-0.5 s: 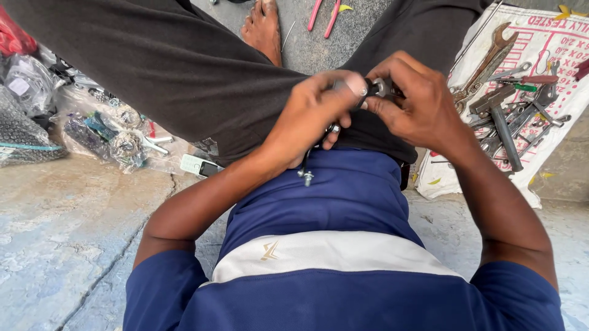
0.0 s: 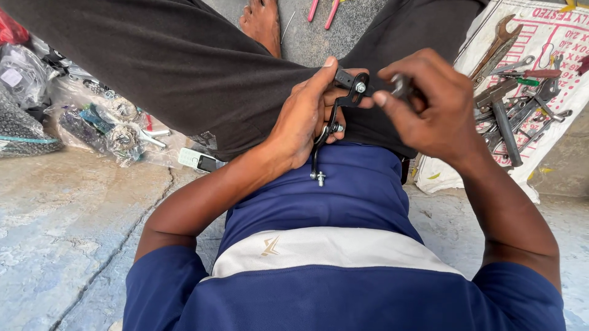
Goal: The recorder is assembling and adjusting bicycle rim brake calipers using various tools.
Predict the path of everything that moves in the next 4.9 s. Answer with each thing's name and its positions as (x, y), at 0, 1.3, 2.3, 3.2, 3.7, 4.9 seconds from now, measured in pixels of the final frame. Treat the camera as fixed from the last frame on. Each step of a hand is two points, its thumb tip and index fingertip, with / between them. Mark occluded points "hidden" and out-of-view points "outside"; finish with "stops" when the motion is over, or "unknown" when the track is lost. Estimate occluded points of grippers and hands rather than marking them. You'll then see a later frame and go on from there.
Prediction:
black bicycle brake caliper: (342, 101) (341, 108) (340, 108) (352, 116) (357, 111) (345, 95)
small silver open-end wrench: (405, 87) (385, 64) (392, 89) (385, 104) (399, 102) (377, 98)
left hand: (327, 59)/(365, 75) (336, 72)/(365, 95) (334, 70)/(358, 105) (353, 77)/(372, 118) (353, 76)/(367, 124) (337, 65)/(355, 95)
right hand: (382, 92)/(388, 72) (394, 102)/(377, 83) (389, 95)/(398, 82) (398, 115)/(396, 101) (387, 113)/(404, 104) (388, 99)/(378, 91)

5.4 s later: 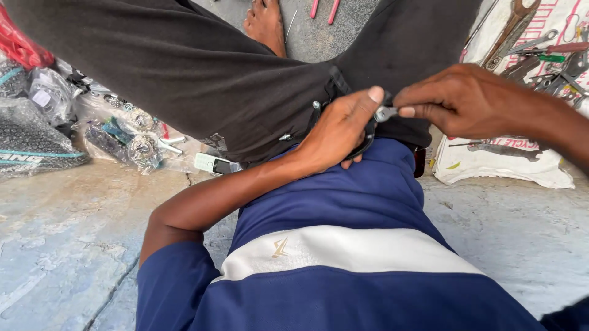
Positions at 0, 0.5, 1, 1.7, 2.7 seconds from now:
black bicycle brake caliper: (366, 120) (363, 103) (361, 99) (356, 101) (360, 105)
small silver open-end wrench: (401, 110) (377, 87) (382, 84) (381, 90) (377, 83)
left hand: (376, 90)/(387, 114) (352, 54)/(377, 90) (346, 80)/(367, 84) (333, 56)/(371, 91) (344, 65)/(376, 98)
right hand: (408, 113)/(395, 105) (373, 97)/(379, 84) (371, 84)/(372, 75) (355, 97)/(375, 81) (419, 91)/(384, 67)

